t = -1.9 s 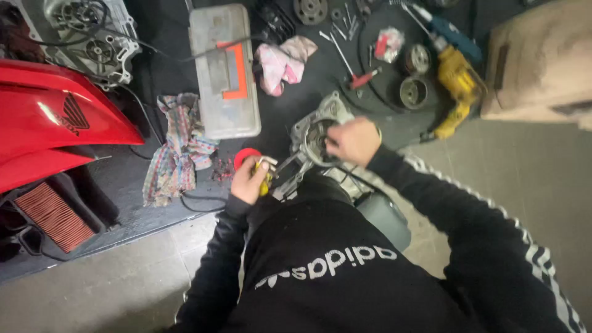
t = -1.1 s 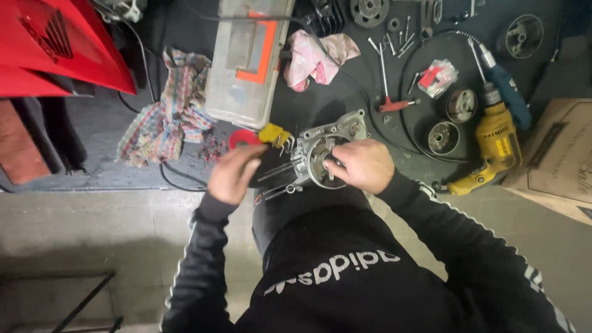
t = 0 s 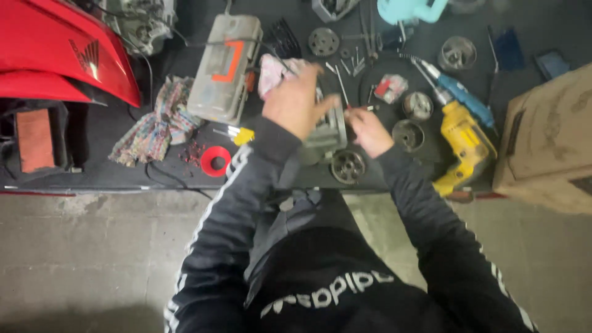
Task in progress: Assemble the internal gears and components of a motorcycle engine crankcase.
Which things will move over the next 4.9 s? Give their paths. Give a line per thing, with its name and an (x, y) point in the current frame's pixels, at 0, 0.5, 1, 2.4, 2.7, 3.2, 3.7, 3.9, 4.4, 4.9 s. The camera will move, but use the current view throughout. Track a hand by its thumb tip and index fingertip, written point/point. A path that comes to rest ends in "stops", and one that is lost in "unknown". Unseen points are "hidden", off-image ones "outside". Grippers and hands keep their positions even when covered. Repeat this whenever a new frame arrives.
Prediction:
silver engine crankcase with studs: (322, 130) (322, 128) (322, 130) (312, 128) stops
left hand: (337, 101)/(317, 71) (280, 127)/(275, 121) (298, 131)/(299, 123) (286, 130)/(284, 123) (287, 121)/(292, 135) (284, 132)/(286, 120) (288, 125)/(291, 137) (285, 128)/(283, 130) (284, 117)/(284, 136) (284, 121)/(287, 120)
right hand: (349, 114)/(343, 116) (347, 125)/(339, 125) (346, 133)/(337, 131) (341, 123)/(341, 123) (339, 116)/(331, 126) (336, 123)/(334, 117) (336, 114)/(328, 124) (340, 121)/(338, 119) (337, 115)/(324, 121) (336, 115)/(328, 120)

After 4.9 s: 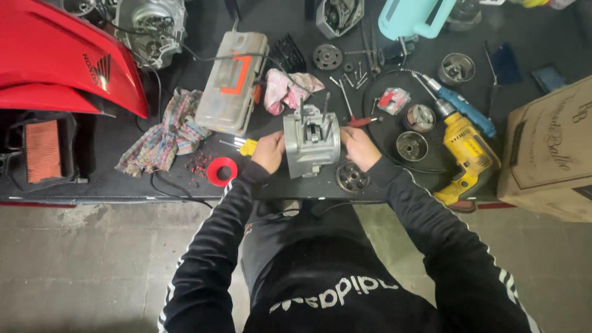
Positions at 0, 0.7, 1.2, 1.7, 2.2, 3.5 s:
silver engine crankcase with studs: (312, 142) (312, 141) (320, 143) (313, 142) (311, 141) (299, 167)
left hand: (287, 137)/(290, 135) (290, 133)/(289, 152) (294, 137)/(295, 147) (289, 145)/(284, 139) (286, 136)/(288, 149) (287, 194)/(273, 176)
right hand: (338, 130)/(330, 135) (338, 125)/(330, 139) (344, 130)/(335, 136) (340, 139)/(337, 133) (338, 125)/(327, 140) (297, 164)/(311, 160)

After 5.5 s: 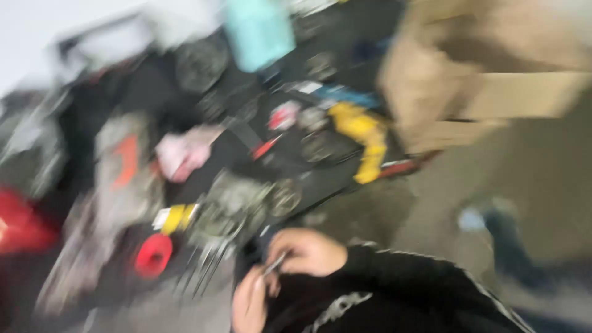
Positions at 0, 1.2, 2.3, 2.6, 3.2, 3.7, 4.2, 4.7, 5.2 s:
silver engine crankcase with studs: (231, 211) (234, 227) (235, 226) (241, 224) (249, 222) (244, 216) (243, 219) (246, 221) (246, 224)
small steel rod tool: (275, 264) hidden (243, 213) (257, 215) (260, 228) (263, 225) (253, 231) (261, 231) (254, 228)
left hand: (259, 276)/(271, 269) (234, 286)/(210, 269) (222, 270)/(233, 260) (232, 270)/(238, 267) (242, 268)/(253, 262) (245, 264)/(254, 258) (245, 265)/(255, 259) stops
right hand: (280, 267)/(272, 261) (274, 224)/(263, 222) (250, 228)/(249, 227) (252, 223)/(253, 221) (262, 223)/(260, 221) (268, 228)/(265, 224) (264, 230)/(261, 228) (266, 231)/(266, 229) (255, 231)/(264, 228)

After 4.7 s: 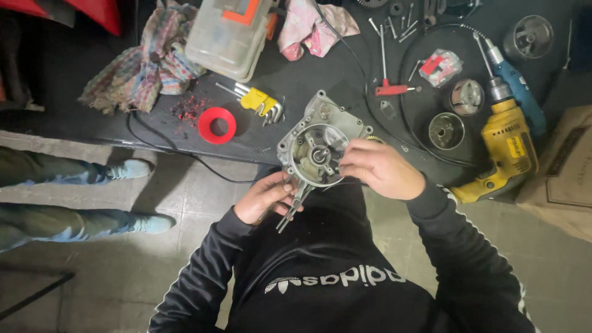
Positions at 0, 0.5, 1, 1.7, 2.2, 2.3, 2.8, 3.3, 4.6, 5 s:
silver engine crankcase with studs: (320, 148) (316, 151) (312, 149) (309, 142) (305, 141) (307, 141) (310, 141) (315, 148) (319, 141) (322, 138)
small steel rod tool: (338, 172) (330, 163) (334, 149) (343, 169) (335, 161) (331, 163) (330, 148) hidden (340, 138) (341, 133)
left hand: (289, 188)/(298, 186) (289, 191)/(297, 190) (297, 194)/(299, 196) (302, 200)/(306, 201) (303, 202)/(306, 200) (305, 201)/(307, 199) (307, 204)/(310, 196) (317, 204)/(318, 196) (318, 191)/(317, 190) (322, 188)/(318, 179)
right hand: (344, 177)/(344, 173) (330, 168)/(339, 169) (333, 154)/(341, 159) (341, 172)/(342, 169) (331, 168)/(336, 162) (331, 168)/(334, 162) (340, 182)/(334, 169) (339, 176)/(340, 170) (342, 148)/(349, 154) (345, 141)/(351, 144)

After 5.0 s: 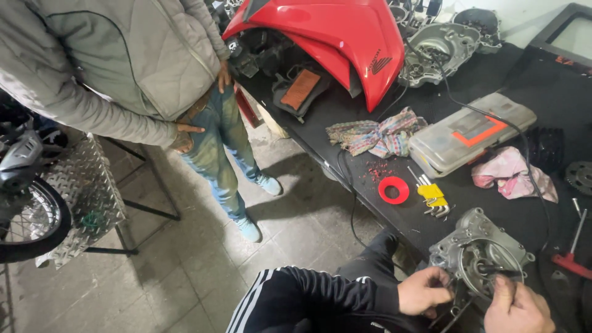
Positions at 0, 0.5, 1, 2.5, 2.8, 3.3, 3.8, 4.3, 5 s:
silver engine crankcase with studs: (481, 261) (476, 261) (473, 279) (478, 277) (475, 277) (466, 279) (467, 279) (470, 278) (471, 273)
small steel rod tool: (501, 272) hidden hidden (502, 281) (495, 281) (484, 281) (497, 276) (495, 273) (498, 270)
left hand: (451, 297)/(448, 289) (451, 296)/(458, 294) (420, 300)/(438, 301) (423, 300)/(437, 301) (424, 304)/(440, 301) (421, 306)/(435, 305) (424, 308)/(435, 307) (424, 306)/(436, 304) (429, 300)/(438, 301)
right hand: (503, 280)/(503, 287) (529, 295)/(518, 300) outside (504, 287)/(502, 280) (504, 294)/(489, 276) (484, 279)/(485, 274) (522, 275)/(502, 263) (509, 280)/(518, 274) (505, 272)/(517, 285)

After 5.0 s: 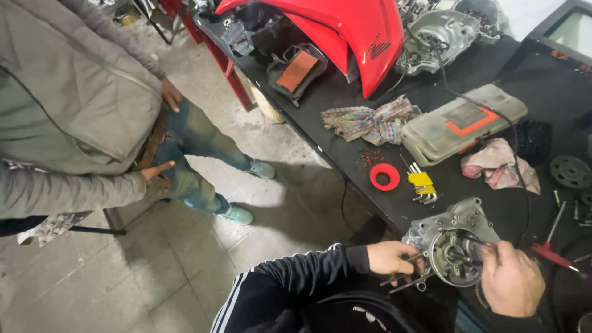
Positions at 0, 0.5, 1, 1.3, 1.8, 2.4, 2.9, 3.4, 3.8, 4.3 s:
silver engine crankcase with studs: (453, 247) (465, 240) (468, 246) (469, 247) (470, 249) (463, 247) (462, 243) (470, 240) (477, 241) (482, 243)
left hand: (411, 272)/(421, 273) (421, 275)/(430, 274) (414, 275)/(423, 274) (417, 274)/(425, 275) (415, 276)/(426, 276) (414, 274)/(422, 270) (431, 281)/(435, 276) (422, 269)/(429, 268) (420, 273)/(428, 272) (418, 276)/(432, 276)
right hand: (485, 245)/(496, 257) (494, 243)/(499, 254) (495, 252)/(504, 247) (480, 250)/(489, 244) (475, 250)/(480, 241) (477, 239)/(487, 245) (477, 237)/(488, 254) (496, 255)/(504, 253) (509, 262)/(504, 255) (491, 259)/(493, 260)

